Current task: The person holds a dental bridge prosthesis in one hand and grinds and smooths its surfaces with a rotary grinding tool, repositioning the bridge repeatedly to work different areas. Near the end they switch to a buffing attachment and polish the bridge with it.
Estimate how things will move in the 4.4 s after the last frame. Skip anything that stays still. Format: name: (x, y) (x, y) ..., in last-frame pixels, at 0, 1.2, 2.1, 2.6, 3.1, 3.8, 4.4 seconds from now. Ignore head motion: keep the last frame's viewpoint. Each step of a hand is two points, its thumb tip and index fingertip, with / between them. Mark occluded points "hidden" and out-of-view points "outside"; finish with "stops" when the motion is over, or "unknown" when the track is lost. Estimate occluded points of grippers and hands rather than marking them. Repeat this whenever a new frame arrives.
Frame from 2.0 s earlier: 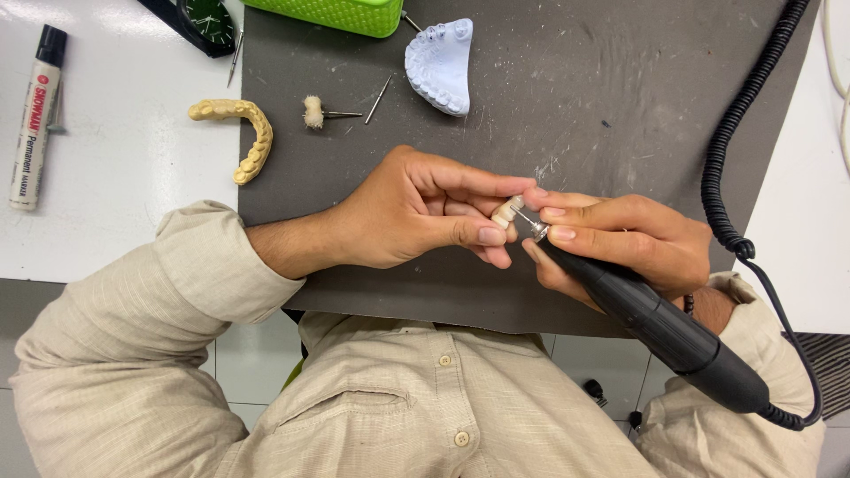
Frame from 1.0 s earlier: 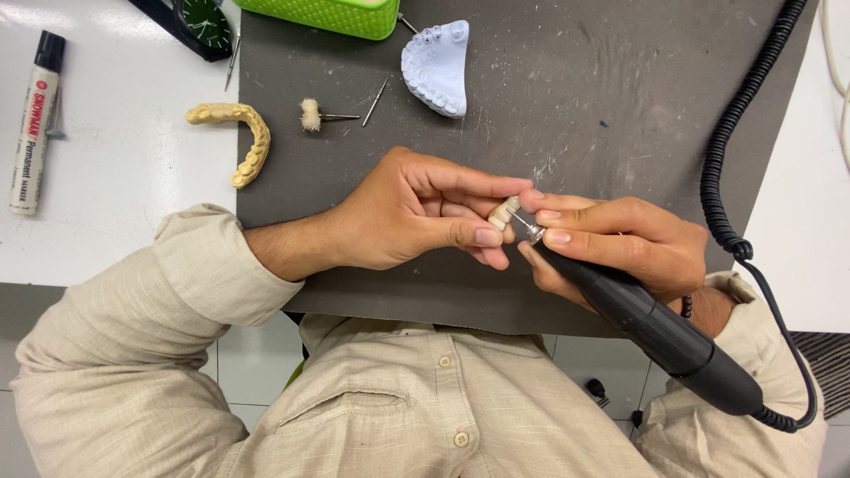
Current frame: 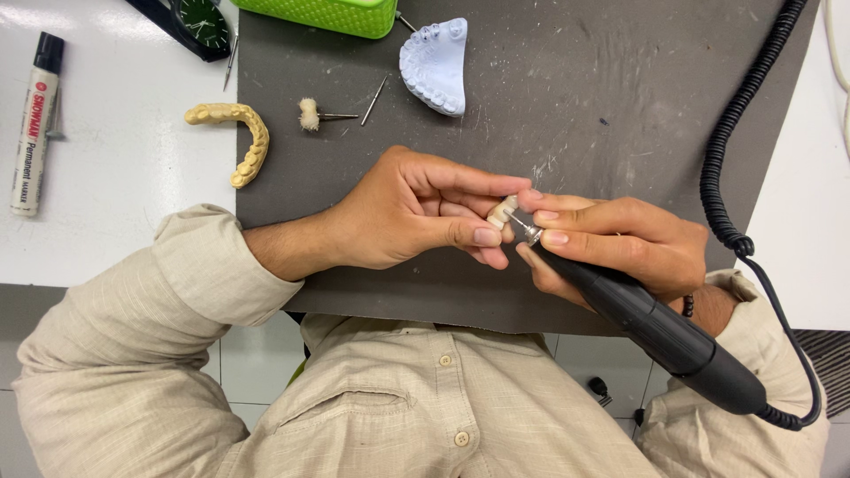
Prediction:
ivory dental bridge: (502, 211) (500, 212) (514, 197) (508, 205) stops
black rotary grinding handpiece: (651, 324) (651, 324) (673, 305) (668, 307) (651, 322) stops
left hand: (484, 226)/(523, 180) (482, 227)/(522, 181) (481, 195)/(520, 186) (489, 228)/(528, 176) stops
right hand: (529, 265)/(543, 232) (531, 269)/(544, 235) (549, 243)/(589, 214) (536, 247)/(560, 213) (534, 256)/(548, 227) stops

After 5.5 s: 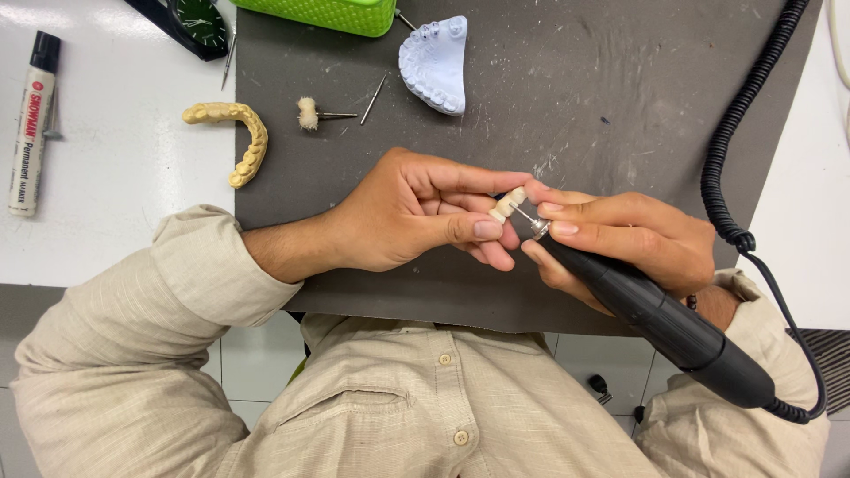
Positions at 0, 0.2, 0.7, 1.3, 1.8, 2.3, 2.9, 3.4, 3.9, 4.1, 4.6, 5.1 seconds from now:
ivory dental bridge: (507, 203) (507, 204) (506, 205) (504, 204) (511, 204) (513, 223) (508, 228) (505, 216) stops
black rotary grinding handpiece: (659, 317) (653, 319) (654, 320) (650, 320) (687, 279) (623, 292) (615, 295) (609, 284) stops
left hand: (485, 224)/(524, 178) (486, 224)/(524, 177) (484, 227)/(524, 179) (484, 225)/(524, 179) (483, 212)/(522, 192) (480, 218)/(518, 212) (474, 224)/(499, 219) (470, 211)/(497, 193) (468, 206)/(495, 191) (468, 203)/(496, 189) unknown
right hand: (532, 249)/(553, 219) (535, 252)/(553, 222) (531, 255)/(549, 225) (534, 266)/(541, 226) (590, 238)/(614, 174) (532, 243)/(573, 196) (525, 246)/(559, 203) (521, 236)/(553, 194) stops

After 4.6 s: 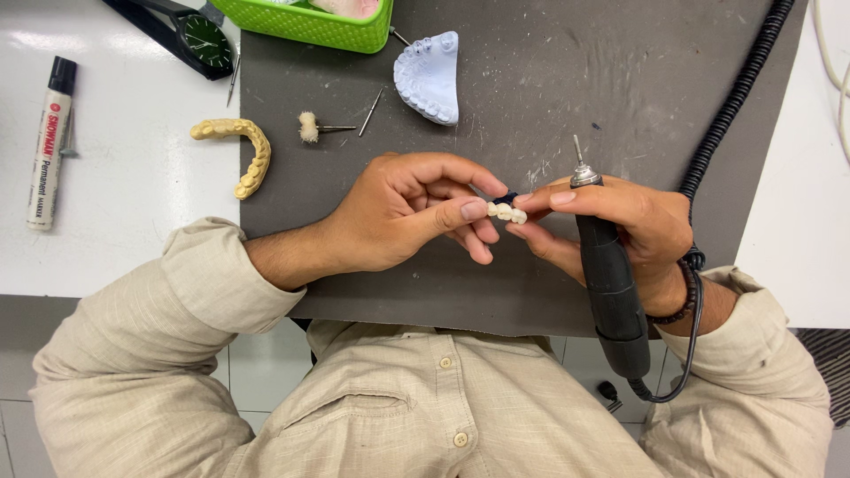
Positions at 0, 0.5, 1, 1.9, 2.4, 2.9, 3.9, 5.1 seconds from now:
ivory dental bridge: (506, 212) (506, 212) (506, 212) (475, 118) (459, 105) (453, 115) (466, 180) (494, 212)
black rotary grinding handpiece: (611, 279) (609, 277) (608, 277) (621, 223) (498, 174) (520, 172) (587, 230) (710, 250)
right hand: (521, 232)/(553, 191) (520, 234)/(554, 189) (521, 229)/(560, 190) (550, 171)/(577, 129) (460, 135)/(490, 108) (477, 113)/(513, 89) (496, 184)/(547, 144) (582, 219)/(566, 186)

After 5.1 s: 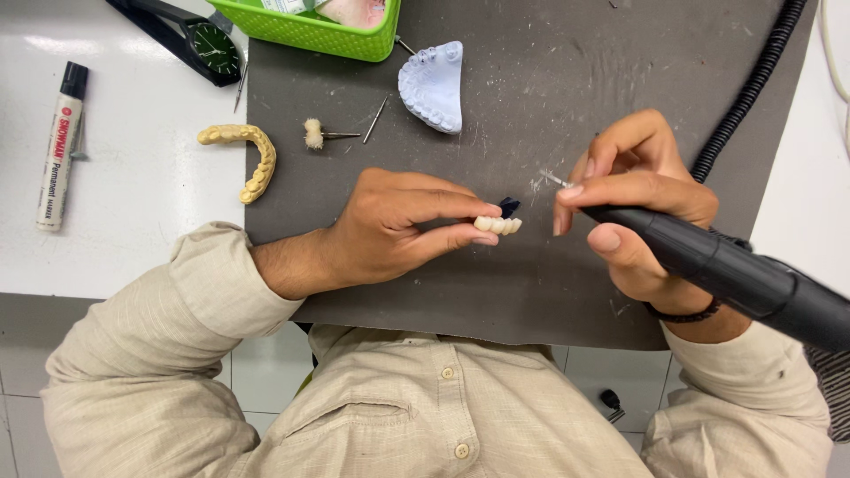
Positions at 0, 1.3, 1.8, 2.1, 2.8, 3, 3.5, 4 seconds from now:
ivory dental bridge: (498, 224) (498, 236) (498, 238) (495, 237) (501, 234) (501, 222) (485, 211) (499, 212)
black rotary grinding handpiece: (717, 266) (693, 295) (692, 298) (691, 298) (697, 296) (710, 286) (697, 297) (690, 296)
left hand: (482, 239)/(495, 212) (488, 251)/(499, 224) (486, 253)/(497, 227) (486, 253)/(496, 226) (484, 252)/(496, 222) (485, 241)/(497, 212) (473, 201)/(498, 175) (482, 232)/(493, 204)
right hand: (586, 232)/(570, 199) (540, 259)/(551, 235) (538, 264)/(550, 237) (538, 266)/(549, 240) (553, 253)/(576, 221) (566, 251)/(586, 217) (552, 261)/(571, 228) (547, 254)/(565, 224)

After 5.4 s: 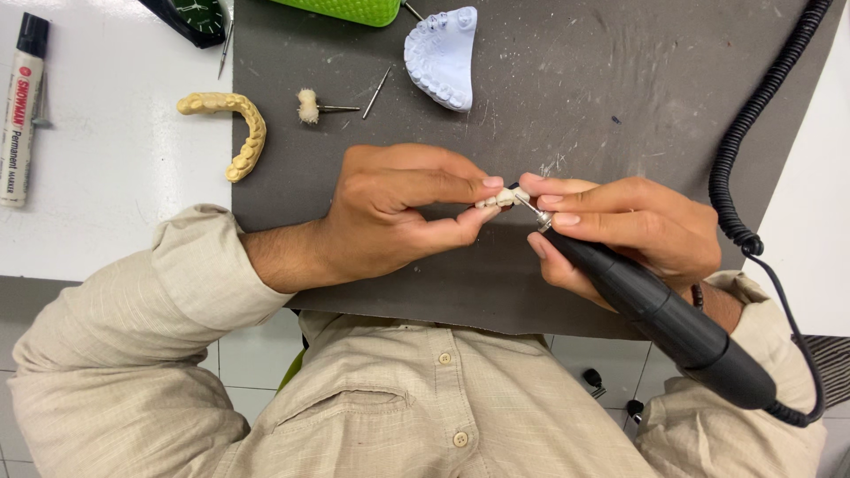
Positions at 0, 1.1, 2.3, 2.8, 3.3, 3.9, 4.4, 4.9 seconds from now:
ivory dental bridge: (503, 198) (507, 211) (507, 214) (507, 214) (507, 214) (469, 167) hidden hidden
black rotary grinding handpiece: (660, 312) (644, 341) (651, 345) (653, 344) (656, 345) (712, 150) (507, 93) outside
left hand: (484, 208)/(491, 188) (488, 227)/(501, 203) (486, 229)/(500, 205) (483, 231)/(497, 206) (484, 232)/(498, 208) (460, 179)/(469, 167) (494, 60)/(528, 40) outside
right hand: (529, 235)/(557, 208) (527, 260)/(548, 236) (526, 266)/(548, 240) (525, 271)/(551, 244) (522, 264)/(549, 239) (589, 146)/(620, 140) (513, 99)/(500, 143) outside

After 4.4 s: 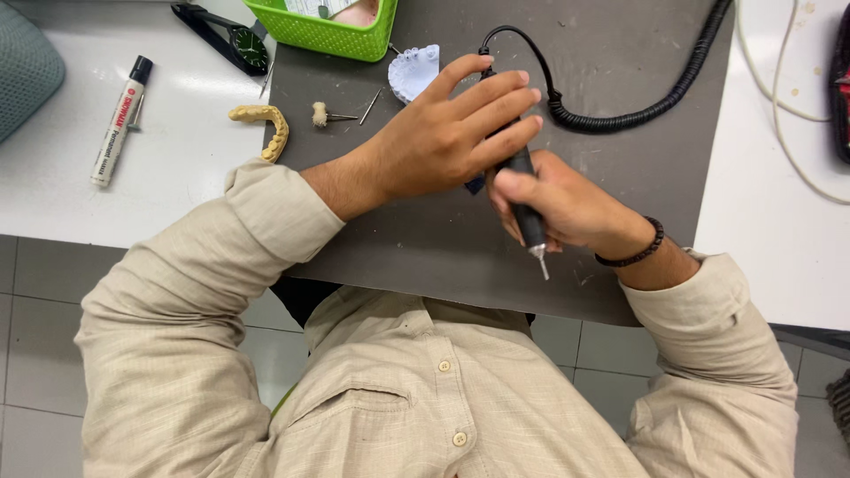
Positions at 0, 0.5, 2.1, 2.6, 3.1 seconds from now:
black rotary grinding handpiece: (513, 159) outside (532, 5) (542, 2) (525, 15)
left hand: (500, 133)/(528, 115) (641, 34)/(617, 5) outside unknown
right hand: (517, 163)/(509, 204) outside/(538, 1) outside/(518, 49) outside/(536, 41) (490, 22)/(545, 50)

